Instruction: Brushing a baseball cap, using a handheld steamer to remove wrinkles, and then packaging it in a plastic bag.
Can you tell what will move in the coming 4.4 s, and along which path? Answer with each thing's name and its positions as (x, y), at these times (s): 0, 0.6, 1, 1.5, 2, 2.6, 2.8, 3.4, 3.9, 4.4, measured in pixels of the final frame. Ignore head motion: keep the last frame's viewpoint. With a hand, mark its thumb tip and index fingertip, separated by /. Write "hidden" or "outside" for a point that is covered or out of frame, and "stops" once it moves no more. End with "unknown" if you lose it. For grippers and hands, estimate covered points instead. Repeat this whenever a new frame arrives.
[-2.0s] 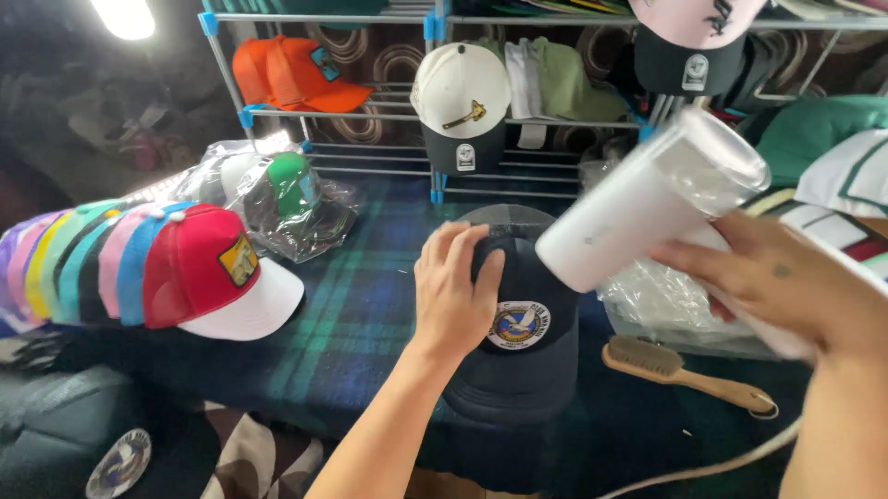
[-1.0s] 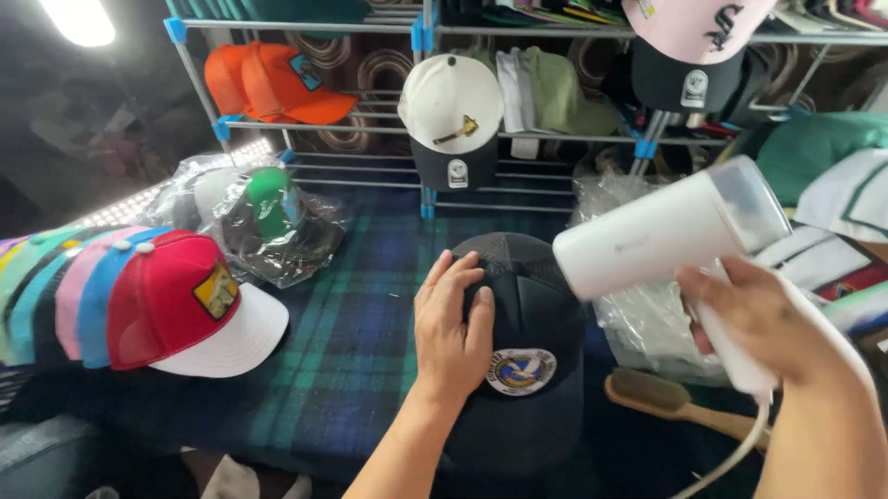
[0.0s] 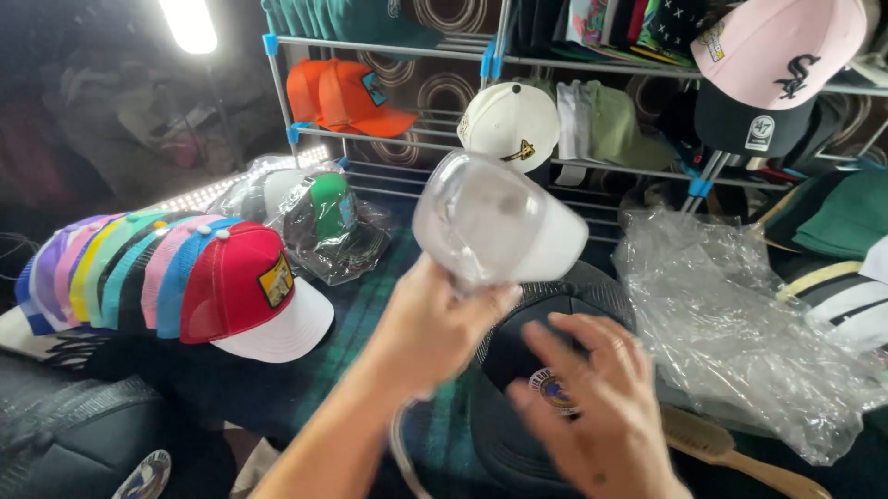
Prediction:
white handheld steamer: (499, 225) (597, 198) (464, 238) (394, 288) (391, 296) stops
black trucker cap with white-rimmed eagle patch: (548, 367) (548, 367) (548, 367) (548, 367) (548, 367) (560, 362) (564, 330) (553, 265) (556, 391) (545, 439)
left hand: (515, 295)/(507, 289) (554, 224)/(541, 200) (431, 284)/(424, 289) (401, 312)/(393, 315) (442, 303)/(417, 310) (489, 327)/(476, 315) (496, 290)/(485, 283) (501, 230)/(487, 227) (484, 374)/(483, 335) (472, 403)/(468, 406)
right hand: (524, 390)/(537, 329) (583, 343)/(588, 314) (582, 345)/(588, 317) (580, 363)/(593, 321) (633, 356)/(628, 324) (645, 341)/(627, 352) (642, 305)/(604, 299) (607, 235)/(593, 231) (660, 400)/(642, 359) (623, 423)/(622, 418)

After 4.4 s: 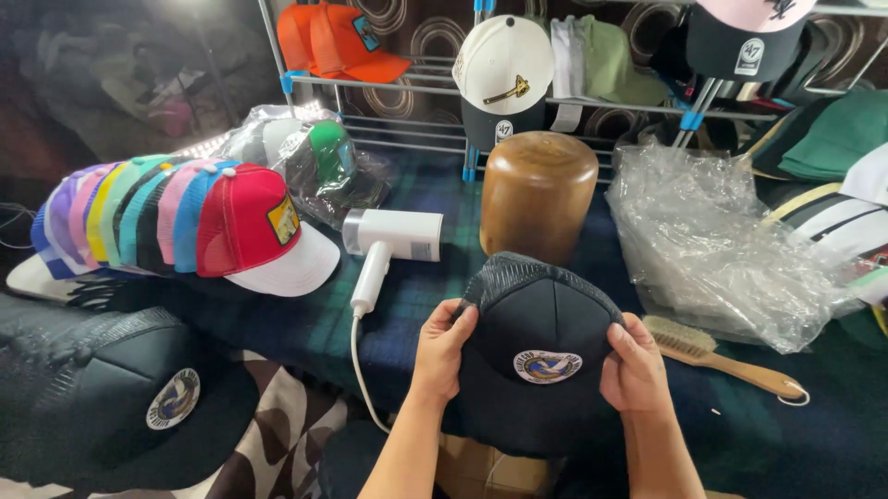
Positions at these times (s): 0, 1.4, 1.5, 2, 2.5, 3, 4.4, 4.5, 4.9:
black trucker cap with white-rimmed eagle patch: (541, 347) (554, 366) (555, 358) (569, 326) outside outside hidden hidden hidden
left hand: (474, 311)/(470, 315) (535, 291)/(537, 271) (559, 279)/(553, 273) (470, 303)/(471, 284) outside outside unknown
right hand: (612, 327)/(611, 324) (627, 310)/(620, 268) (635, 297)/(612, 258) (628, 339)/(625, 305) (193, 388)/(157, 391) outside (418, 445)/(407, 432) (506, 438)/(496, 425) outside

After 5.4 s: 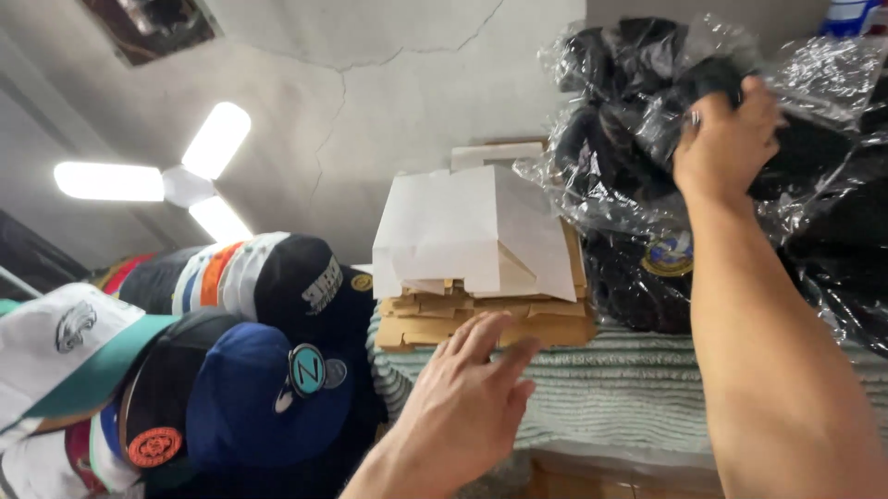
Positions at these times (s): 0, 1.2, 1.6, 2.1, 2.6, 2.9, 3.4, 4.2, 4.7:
black trucker cap with red and blue winged patch: (756, 132) outside outside hidden outside hidden hidden hidden hidden
clear plastic bag: (756, 128) outside outside hidden outside hidden hidden hidden hidden
right hand: (698, 128)/(702, 108) outside outside outside outside outside outside outside unknown

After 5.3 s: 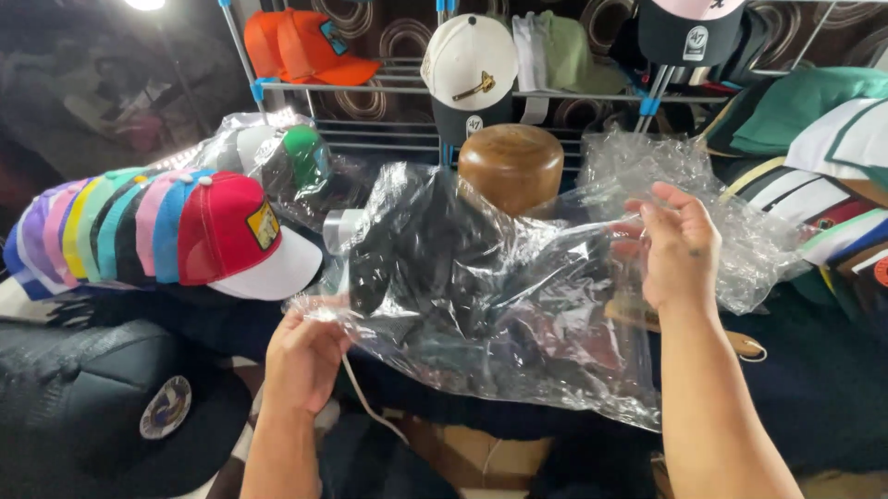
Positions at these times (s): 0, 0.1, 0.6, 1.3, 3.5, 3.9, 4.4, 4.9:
black trucker cap with red and blue winged patch: (437, 263) (448, 290) (447, 292) (447, 292) (678, 252) (504, 306) (534, 273) (560, 281)
clear plastic bag: (493, 291) (511, 318) (523, 336) (527, 333) (511, 347) stops
left hand: (334, 324)/(337, 313) (338, 338)/(344, 318) (538, 364)/(524, 310) (573, 361)/(580, 344) (445, 316)/(414, 303) (429, 272)/(462, 299) (456, 304)/(452, 268) (542, 312)/(539, 300)
right hand: (644, 214)/(651, 195) (645, 217)/(656, 200) (672, 264)/(679, 259) (675, 351)/(678, 329) (781, 403)/(745, 355) (540, 373)/(512, 359) (600, 350)/(598, 319) (621, 313)/(627, 311)

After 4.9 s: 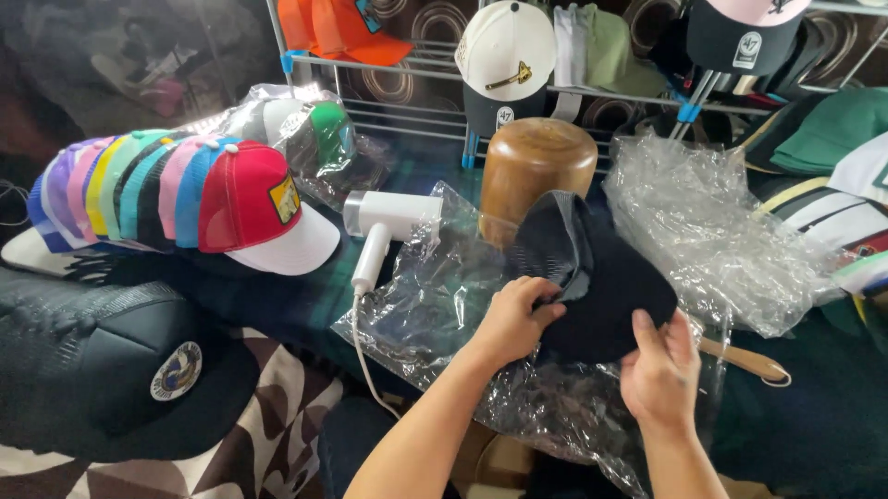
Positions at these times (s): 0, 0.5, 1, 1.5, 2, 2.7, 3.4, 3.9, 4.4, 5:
black trucker cap with red and blue winged patch: (583, 277) (526, 316) (535, 300) (517, 300) (523, 300) (545, 258) (549, 173) (541, 174) (549, 157) (547, 175)
left hand: (560, 307)/(557, 294) (458, 274)/(462, 271) (454, 270)/(460, 254) (448, 260)/(450, 260) (453, 259)/(446, 260) (469, 200)/(474, 195) (500, 107)/(499, 108) (482, 152)/(483, 151) (546, 142)/(527, 121) (539, 228)/(550, 214)
right hand: (642, 316)/(648, 314) (580, 404)/(543, 382) (553, 378)/(518, 352) (512, 381)/(511, 329) (582, 244)/(582, 249) (622, 185)/(614, 201) (599, 126)/(599, 119) (579, 127)/(568, 131) (572, 103)/(566, 114) (572, 118)/(570, 138)

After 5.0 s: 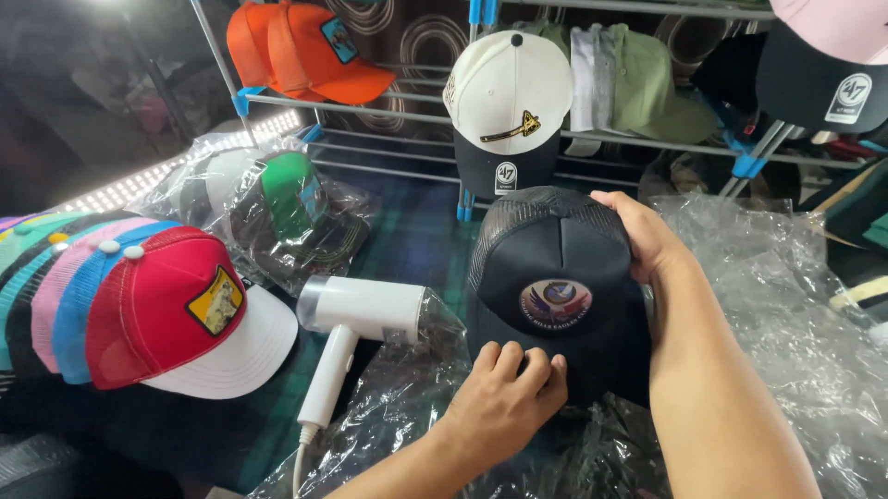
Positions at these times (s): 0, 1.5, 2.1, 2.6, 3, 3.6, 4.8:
clear plastic bag: (486, 437) (538, 468) outside outside (499, 457) (494, 454) (805, 390)
left hand: (545, 376)/(560, 359) outside outside outside outside outside (756, 272)/(757, 233)
right hand: (594, 193)/(590, 220) (677, 370)/(648, 338) outside outside outside outside outside

